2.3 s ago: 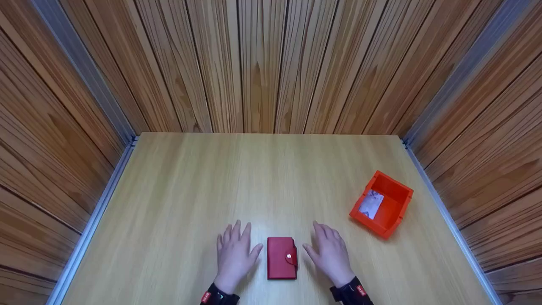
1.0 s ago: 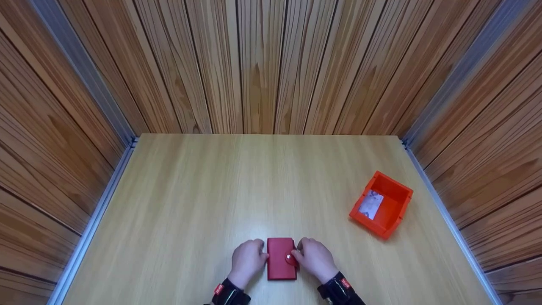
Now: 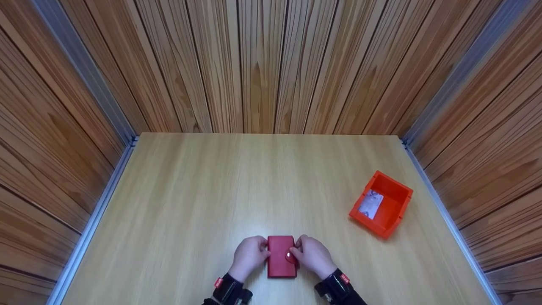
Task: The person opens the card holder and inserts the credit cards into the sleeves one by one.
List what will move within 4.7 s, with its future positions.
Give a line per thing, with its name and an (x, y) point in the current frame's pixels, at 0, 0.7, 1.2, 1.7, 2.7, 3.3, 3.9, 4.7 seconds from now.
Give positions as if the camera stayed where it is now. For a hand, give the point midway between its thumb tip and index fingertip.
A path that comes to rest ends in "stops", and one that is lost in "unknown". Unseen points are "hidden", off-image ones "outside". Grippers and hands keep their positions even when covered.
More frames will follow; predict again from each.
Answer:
red card holder: (282, 257) (282, 236) (281, 224) (282, 218) stops
left hand: (272, 250) (273, 231) (273, 219) (274, 212) (274, 208) (273, 212) stops
right hand: (298, 250) (298, 230) (296, 219) (297, 213) stops

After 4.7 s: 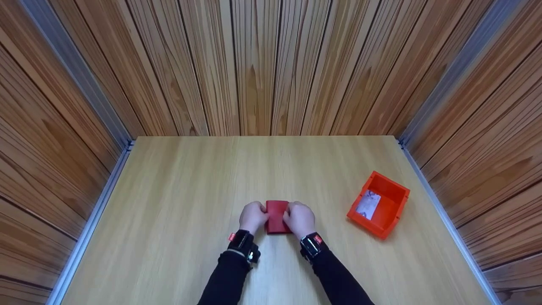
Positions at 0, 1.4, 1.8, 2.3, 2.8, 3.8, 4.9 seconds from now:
left hand: (271, 215) (269, 216) (270, 216) (269, 216) (270, 216) (270, 217) (292, 212)
right hand: (292, 215) (295, 215) (298, 213) (304, 210) (307, 212) stops

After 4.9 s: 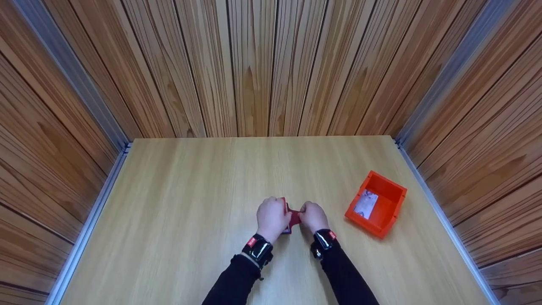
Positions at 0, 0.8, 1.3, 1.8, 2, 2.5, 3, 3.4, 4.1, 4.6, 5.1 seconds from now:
red card holder: (280, 216) (280, 216) (280, 215) (280, 216) (278, 216) (275, 216) (269, 217) stops
left hand: (290, 213) (290, 213) (289, 213) (283, 211) (278, 212) (266, 213) (253, 215) (247, 220) stops
right hand: (305, 215) (305, 215) (305, 215) (305, 215) (305, 215) (305, 215) (305, 215) (305, 215) (305, 215) (303, 212) (288, 205)

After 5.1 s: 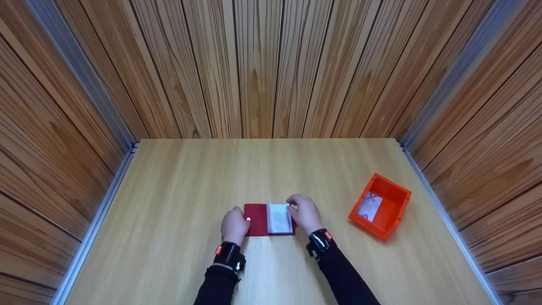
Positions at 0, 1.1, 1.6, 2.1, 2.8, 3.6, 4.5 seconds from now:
right hand: (292, 206) (267, 219) (265, 222) (265, 222) (265, 221) (265, 222) (283, 207)

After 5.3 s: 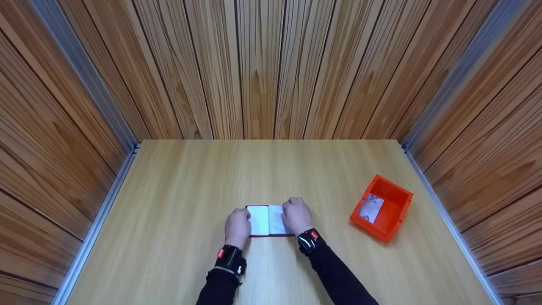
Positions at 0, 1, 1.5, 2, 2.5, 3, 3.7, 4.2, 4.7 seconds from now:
left hand: (251, 221) (252, 221) (252, 221) (258, 218) (273, 223) (280, 226) (275, 227) (272, 227) (265, 224)

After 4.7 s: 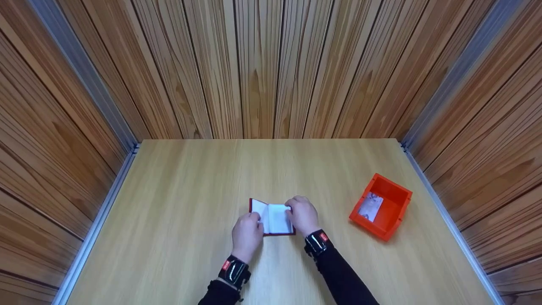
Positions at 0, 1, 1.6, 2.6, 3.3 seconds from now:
left hand: (265, 223) (254, 224) stops
right hand: (290, 209) (288, 217) (288, 217) (301, 204) (348, 189)

